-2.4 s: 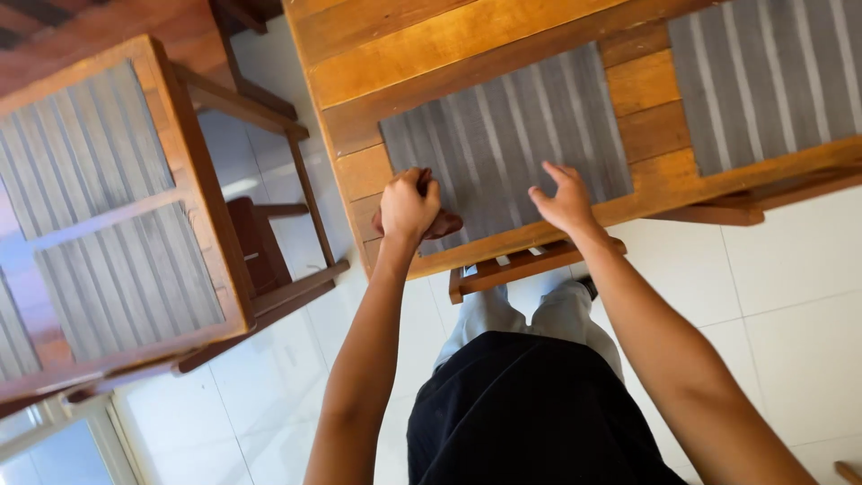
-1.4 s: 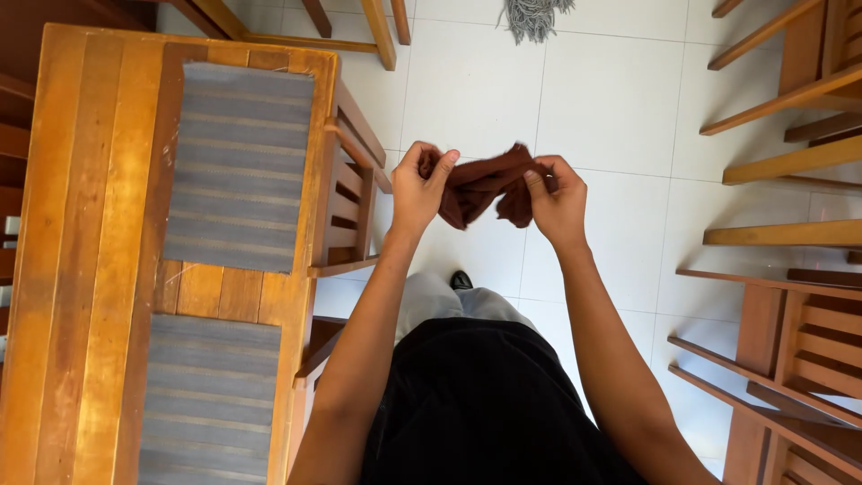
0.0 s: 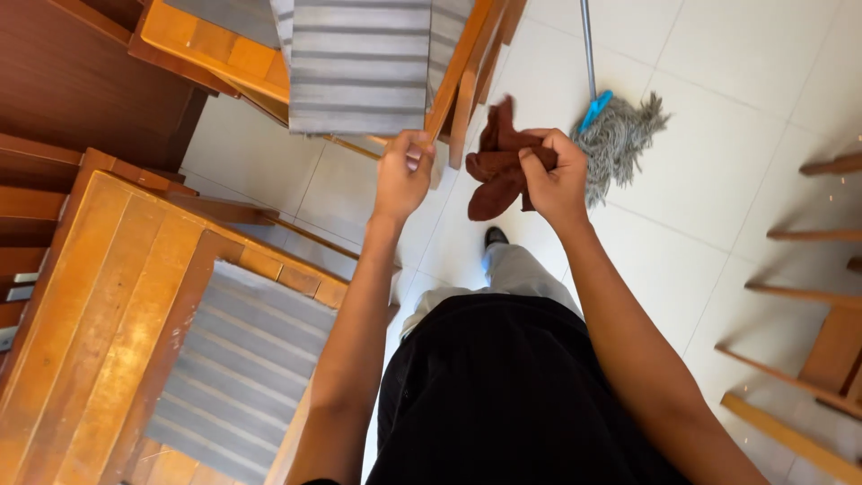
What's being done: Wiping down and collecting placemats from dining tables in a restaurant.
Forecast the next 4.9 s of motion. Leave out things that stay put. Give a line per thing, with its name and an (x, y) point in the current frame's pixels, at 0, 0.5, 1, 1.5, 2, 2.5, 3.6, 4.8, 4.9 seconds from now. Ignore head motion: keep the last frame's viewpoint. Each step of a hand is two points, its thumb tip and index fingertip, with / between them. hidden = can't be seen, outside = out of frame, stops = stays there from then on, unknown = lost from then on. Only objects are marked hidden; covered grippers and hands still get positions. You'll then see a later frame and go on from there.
brown cleaning cloth: (502, 164) (461, 82) (416, 81) (413, 99) (415, 90) (415, 68) (414, 244) outside outside
gray striped placemat: (361, 61) (361, 61) (380, 49) (384, 68) (385, 59) (359, 55) (337, 292) outside outside
left hand: (431, 148)/(427, 137) (367, 86)/(361, 79) (307, 65)/(298, 59) (305, 68)/(293, 62) (294, 59)/(291, 57) (276, 77)/(276, 78) (370, 393)/(370, 392) outside outside
right hand: (523, 148)/(541, 162) (479, 31)/(482, 13) (425, 33)/(428, 31) (420, 53)/(435, 54) (422, 44)/(429, 46) (407, 16)/(412, 17) (367, 231)/(362, 224) outside outside

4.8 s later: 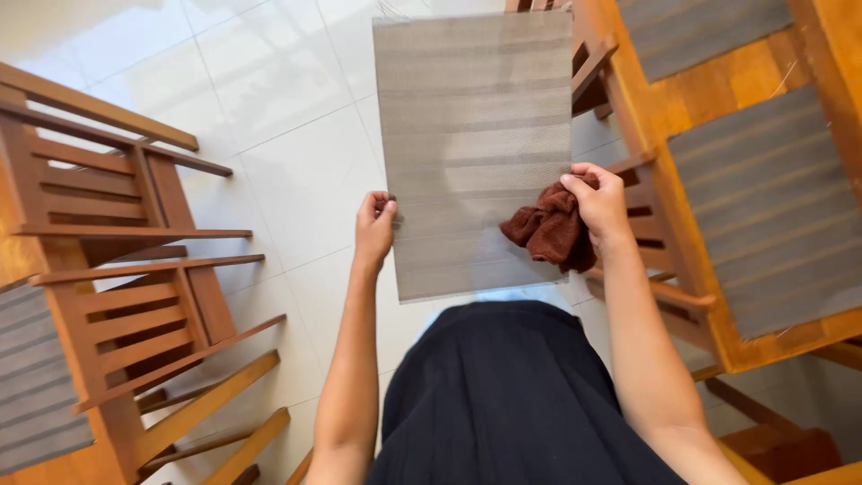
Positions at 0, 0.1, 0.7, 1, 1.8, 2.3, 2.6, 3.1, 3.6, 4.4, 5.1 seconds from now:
brown cleaning cloth: (550, 229) (538, 207) (476, 120) (439, 42) outside outside outside outside outside outside outside
gray striped placemat: (477, 156) (460, 138) (401, 61) outside outside outside outside outside outside outside outside
left hand: (393, 201)/(395, 200) (380, 189)/(382, 187) (335, 118)/(336, 116) (287, 3)/(289, 3) outside outside outside outside outside outside outside
right hand: (565, 176)/(567, 169) (550, 150)/(551, 142) (475, 68)/(478, 63) outside outside outside outside outside outside outside outside

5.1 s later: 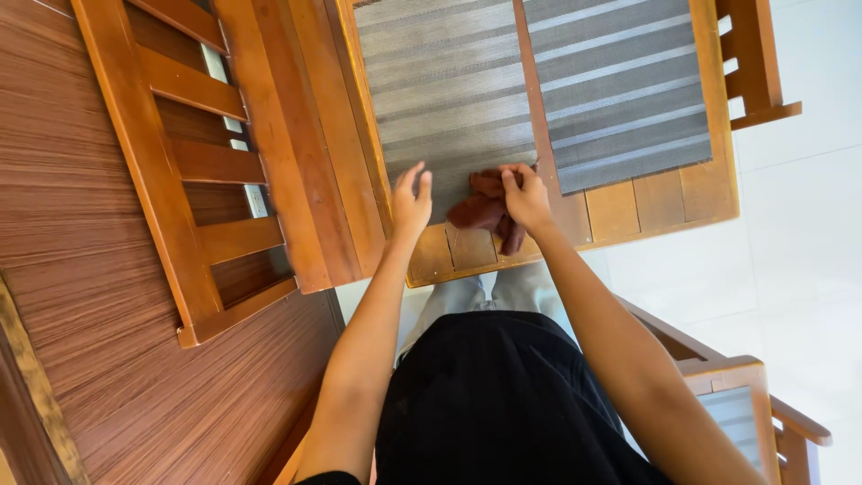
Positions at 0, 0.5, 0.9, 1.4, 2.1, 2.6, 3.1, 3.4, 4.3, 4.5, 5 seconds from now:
brown cleaning cloth: (488, 209) (506, 174) (580, 118) (604, 115) (474, 81) (417, 47) (429, 53) (436, 35) (451, 20) (415, 29) outside
left hand: (428, 179)/(417, 161) (485, 119)/(472, 138) (545, 99)/(535, 108) (638, 72)/(630, 69) (393, 82)/(399, 81) (401, 84)/(399, 69) (391, 64)/(385, 53) (376, 55)/(373, 46) (365, 71)/(361, 63) (367, 77)/(360, 57) (370, 75)/(365, 62)
right hand: (504, 172)/(503, 165) (523, 141)/(518, 128) (606, 124)/(606, 113) (602, 158)/(588, 138) (551, 15)/(535, 18) (461, 18)/outside (402, 77)/(390, 40) (440, 33)/(431, 18) (446, 37)/(428, 7) (404, 67)/(383, 46) (366, 37)/(355, 8)

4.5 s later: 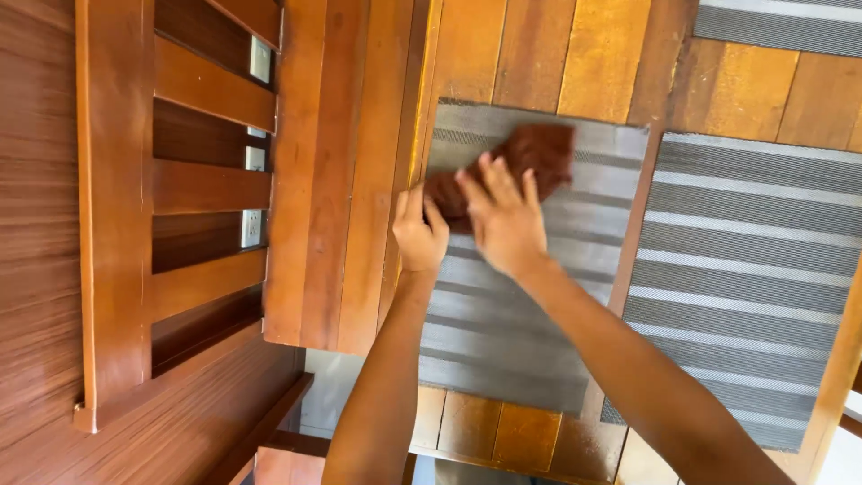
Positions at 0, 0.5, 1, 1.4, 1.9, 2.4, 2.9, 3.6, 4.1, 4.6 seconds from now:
brown cleaning cloth: (509, 175) (503, 124) (536, 126) (556, 167) (546, 246) (493, 239) (463, 259) (515, 308) (565, 320) (587, 339)
gray striped placemat: (523, 259) (523, 259) (523, 259) (523, 259) (523, 259) (523, 259) (523, 259) (523, 259) (542, 263) (539, 264)
left hand: (426, 203)/(427, 177) (430, 200)/(431, 183) (445, 201)/(441, 187) (443, 198)/(442, 185) (425, 270)/(418, 264) (420, 339)/(418, 335) (421, 340)/(420, 333) (458, 352)/(447, 336) (506, 353)/(480, 349) (509, 359)/(482, 350)
right hand: (476, 212)/(460, 179) (445, 157)/(445, 118) (497, 170)/(485, 139) (520, 226)/(503, 205) (542, 281)/(531, 259) (474, 281)/(461, 265) (455, 297)/(433, 286) (494, 342)/(483, 326) (548, 373)/(542, 357) (590, 383)/(579, 370)

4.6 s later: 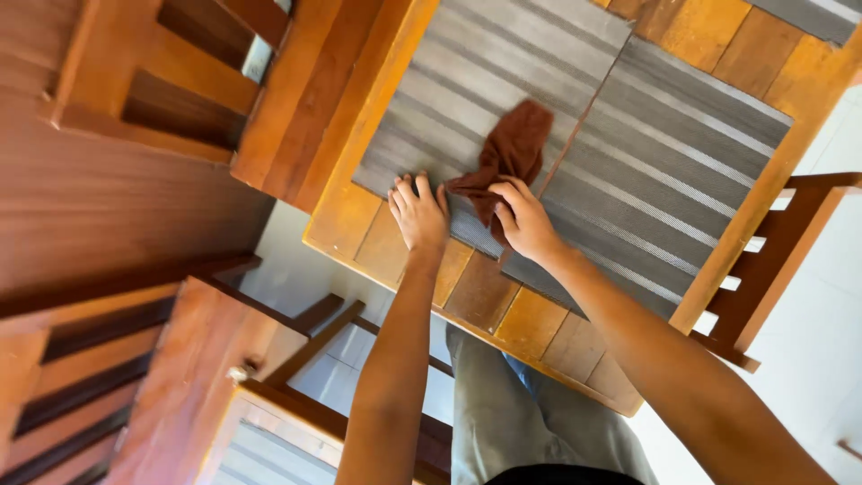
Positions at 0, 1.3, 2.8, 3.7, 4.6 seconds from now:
brown cleaning cloth: (506, 162) (747, 297) (545, 204) (505, 192) (755, 303)
gray striped placemat: (492, 115) (491, 93) stops
left hand: (440, 185)/(420, 173) (727, 259)/(720, 247) (508, 158)/(503, 129) (403, 140)/(372, 137) (782, 279)/(764, 258)
right hand: (498, 205)/(492, 189) (769, 308)/(790, 274) (558, 195)/(579, 182) (520, 178)/(551, 173) (780, 332)/(802, 286)

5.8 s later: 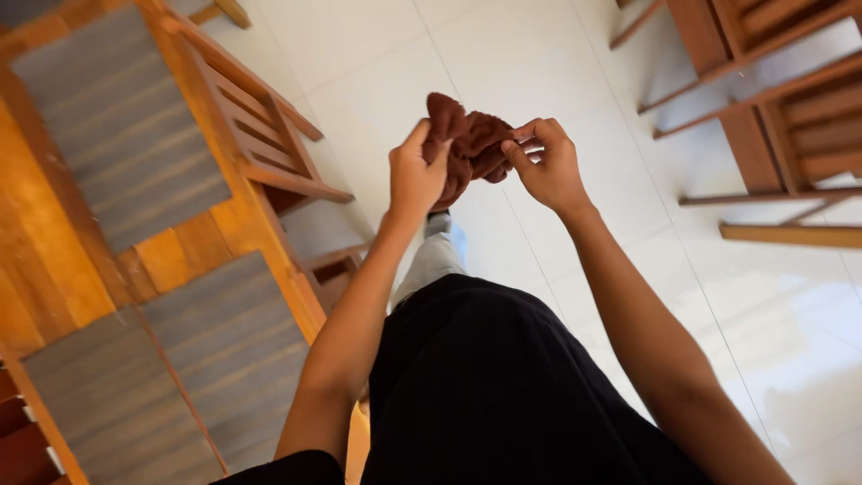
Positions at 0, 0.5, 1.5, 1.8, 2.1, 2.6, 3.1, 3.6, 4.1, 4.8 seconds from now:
brown cleaning cloth: (465, 145) outside outside outside outside outside outside outside outside outside
left hand: (450, 136)/(444, 127) outside outside outside outside outside outside outside outside outside
right hand: (506, 145)/(513, 140) outside outside outside outside outside outside outside outside outside

